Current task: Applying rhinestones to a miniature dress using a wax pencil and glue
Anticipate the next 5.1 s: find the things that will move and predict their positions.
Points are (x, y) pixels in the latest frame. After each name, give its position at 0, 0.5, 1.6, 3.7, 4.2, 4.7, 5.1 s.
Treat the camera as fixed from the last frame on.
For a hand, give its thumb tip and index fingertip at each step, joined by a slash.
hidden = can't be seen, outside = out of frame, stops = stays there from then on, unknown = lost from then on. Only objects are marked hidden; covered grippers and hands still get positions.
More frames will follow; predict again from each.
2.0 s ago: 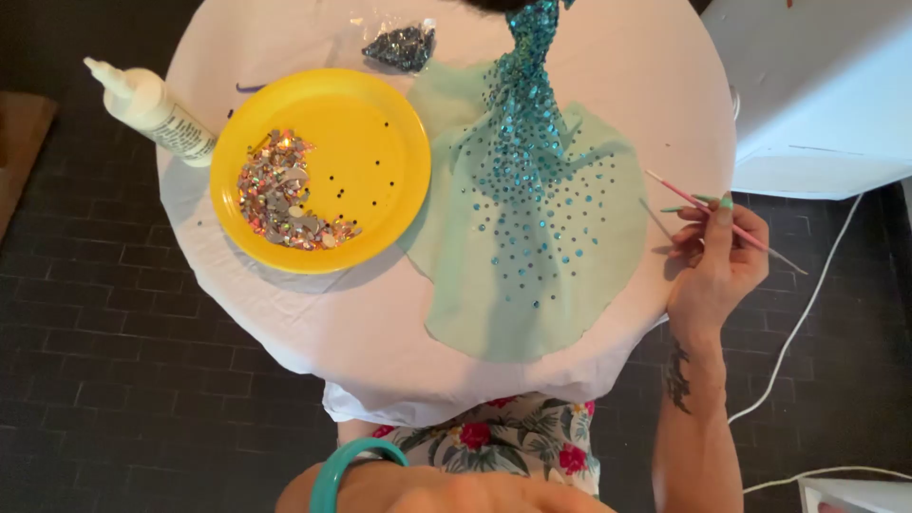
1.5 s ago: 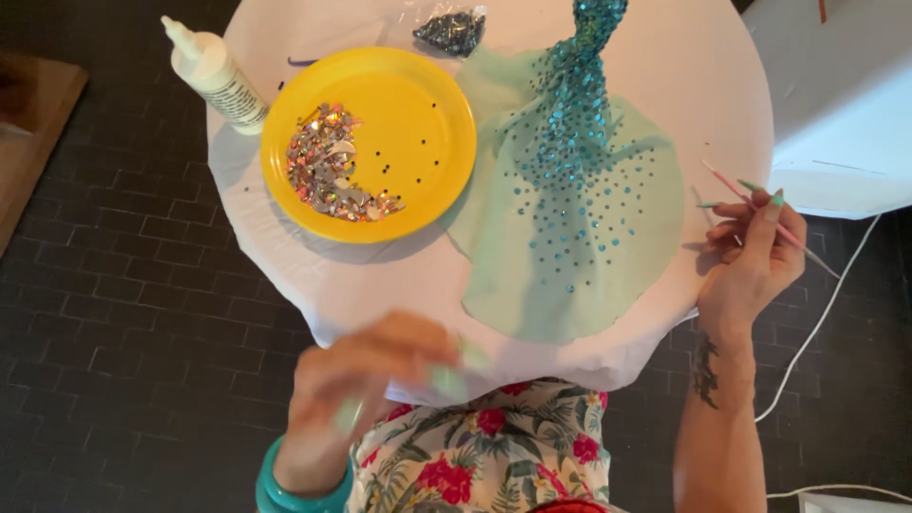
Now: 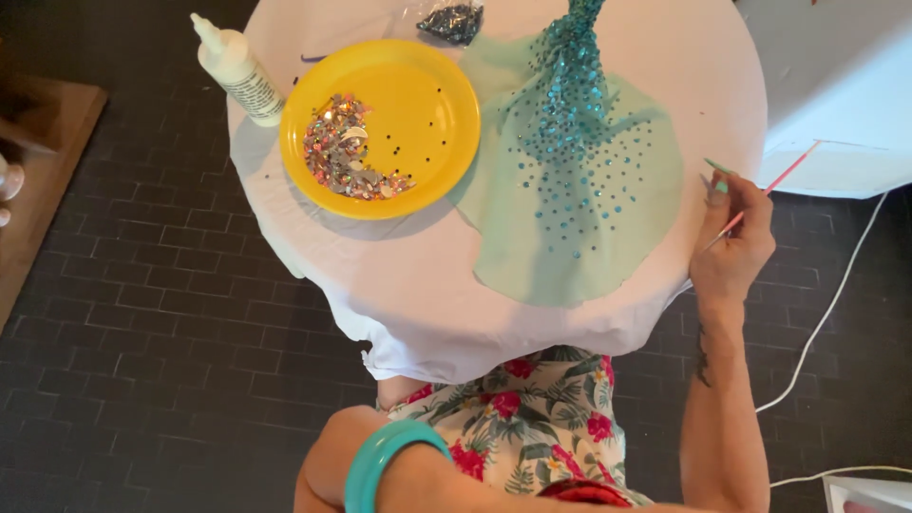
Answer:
pink wax pencil: (761, 197) (761, 195) (762, 190) (751, 162) (745, 166) (737, 161) (743, 165)
right hand: (724, 190)/(732, 178) (720, 194)/(726, 178) (721, 193)/(729, 177) (684, 168)/(714, 146) (689, 166)/(712, 147) (676, 167)/(704, 144) (691, 164)/(713, 148)

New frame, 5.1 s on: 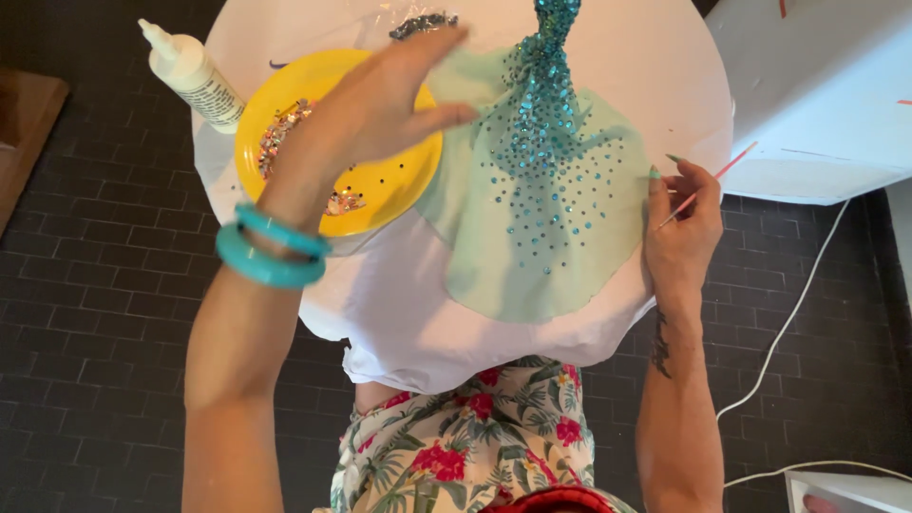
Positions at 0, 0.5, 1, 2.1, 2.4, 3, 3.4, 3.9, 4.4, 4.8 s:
pink wax pencil: (707, 184) (707, 182) (707, 182) (696, 138) (707, 129) (718, 115) (718, 96) (714, 84) (693, 127) (678, 143)
left hand: (470, 114)/(463, 26) (672, 491)/(561, 428) outside (502, 49)/outside (506, 74)/(490, 38) (515, 308)/(513, 286) (531, 286)/(529, 301) (569, 312)/(534, 291) (534, 281)/(550, 295) (556, 283)/(554, 301)
right hand: (658, 181)/(679, 166) (655, 184)/(678, 167) (650, 186)/(672, 169) (655, 138)/(670, 120) (654, 137)/(672, 118) (663, 123)/(690, 99) (660, 98)/(683, 80) (655, 85)/(677, 70) (648, 119)/(660, 111) (629, 151)/(655, 131)

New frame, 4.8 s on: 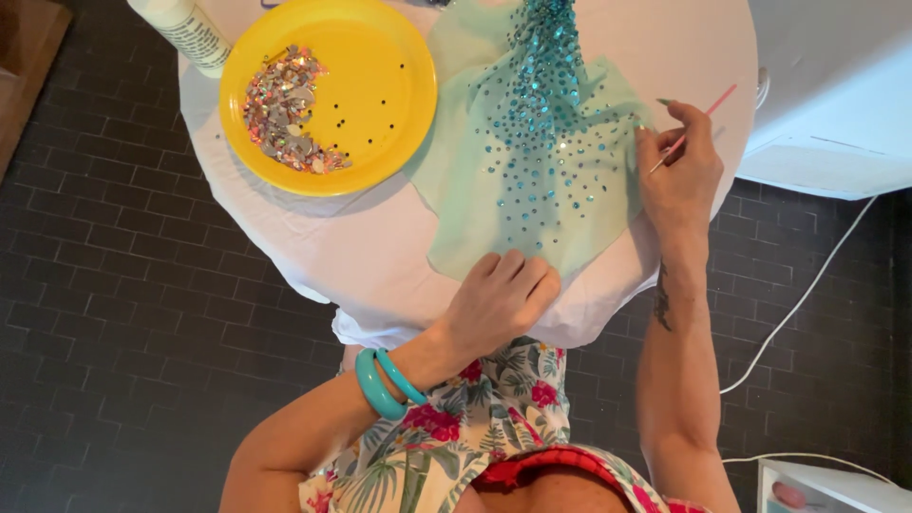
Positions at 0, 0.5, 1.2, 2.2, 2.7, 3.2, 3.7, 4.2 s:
pink wax pencil: (694, 127) (732, 114) (719, 94) (738, 40) (755, 12) (772, 37) (790, 63) (807, 89)
doll in teal rhinestone dress: (544, 77) (543, 73) (543, 76) (550, 73) (558, 52) (564, 31) (564, 50) (553, 64)
left hand: (542, 267)/(538, 284) (532, 259)/(533, 272) (548, 206)/(545, 220) (530, 148)/(548, 166) (543, 99)/(550, 126) (548, 65)/(557, 98) (601, 149)/(599, 170) (593, 250)/(591, 270)
right hand: (641, 131)/(671, 111) (687, 121)/(701, 102) (658, 104)/(680, 82) (679, 40)/(703, 20) outside unknown

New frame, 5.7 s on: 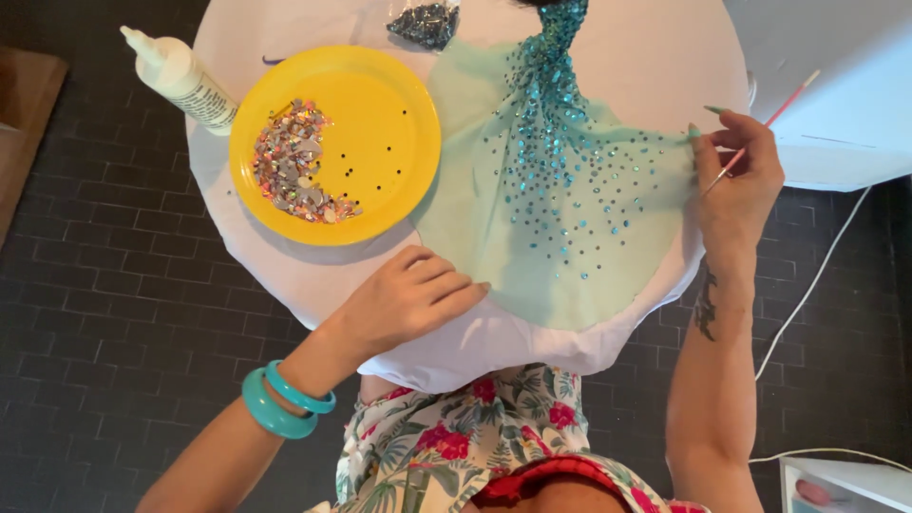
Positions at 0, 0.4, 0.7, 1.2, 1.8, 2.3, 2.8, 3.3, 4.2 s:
pink wax pencil: (761, 131) (739, 146) (737, 149) (756, 142) (811, 107) (806, 59) (776, 55) (716, 258) (692, 252)
doll in teal rhinestone dress: (544, 114) (547, 111) (546, 103) (549, 107) (570, 72) (582, 60) (582, 73) stops
left hand: (468, 286)/(480, 286) (508, 81)/outside (548, 54)/outside (551, 38)/(550, 26) (620, 14)/outside outside (575, 28)/outside (461, 168)/(471, 141) (521, 237)/(535, 200)
right hand: (699, 136)/(721, 117) (686, 152)/(703, 135) (686, 152)/(704, 133) (705, 139)/(724, 124) (754, 102)/(778, 84) (746, 62)/(767, 45) (720, 69)/(739, 48) (637, 261)/(653, 239) (628, 255)/(617, 250)

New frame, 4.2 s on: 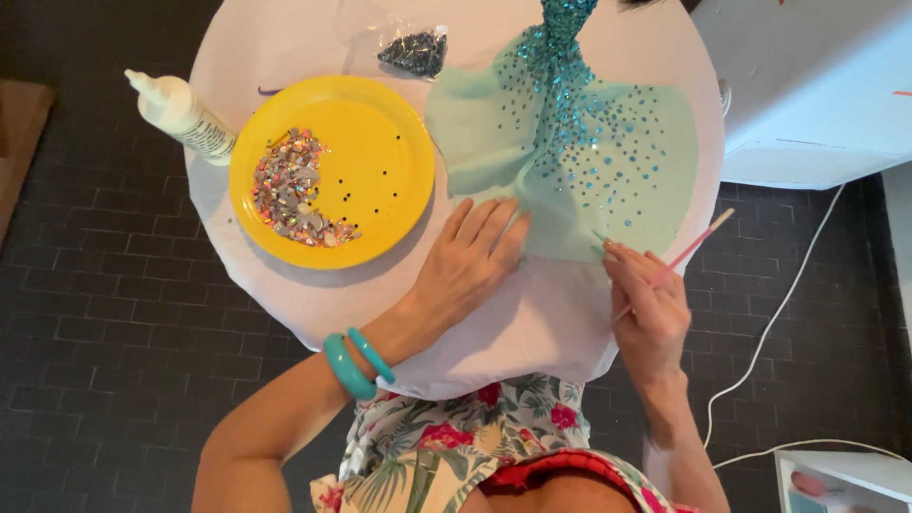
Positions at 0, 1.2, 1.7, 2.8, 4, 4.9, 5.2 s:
pink wax pencil: (677, 262) (690, 292) (767, 209) (839, 154) outside (779, 53) (763, 86)
doll in teal rhinestone dress: (563, 100) (557, 100) (557, 93) (566, 94) (558, 80) (551, 99) (561, 114)
left hand: (515, 252)/(527, 217) (467, 237)/(466, 233) (472, 237)/(472, 233) (492, 239)/(501, 237) (579, 274)/(593, 255) (492, 7)/outside (557, 31)/(558, 33)
right hand: (617, 267)/(606, 263) (630, 304)/(634, 281) (667, 207)/(723, 184) (756, 153)/(764, 144) (687, 36)/(693, 28) (691, 107)/(697, 96) (676, 142)/(684, 136)

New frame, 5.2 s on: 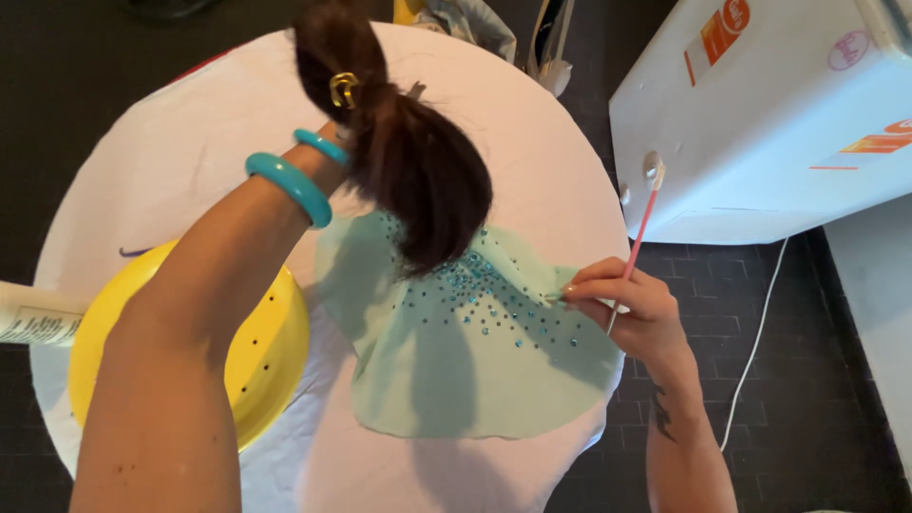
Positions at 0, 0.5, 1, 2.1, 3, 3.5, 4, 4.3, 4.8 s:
pink wax pencil: (637, 245) (706, 201) (735, 210) (722, 202) (548, 165) (559, 135) (540, 130) (590, 129) (599, 157)
left hand: (438, 169)/(443, 167) (488, 219)/(499, 226) (476, 184)/(493, 188) (470, 167)/(491, 162) (499, 152)/(519, 130) (450, 159)/(486, 138) (454, 125)/(468, 112) (428, 122)/(444, 113) (370, 144)/(379, 142)
right hand: (560, 299)/(564, 297) (606, 237)/(623, 232) (639, 238)/(654, 231) (636, 218)/(647, 207) (520, 189)/(513, 165) (513, 174)/(515, 161) (501, 173)/(499, 157) (535, 169)/(536, 146) (546, 195)/(543, 175)

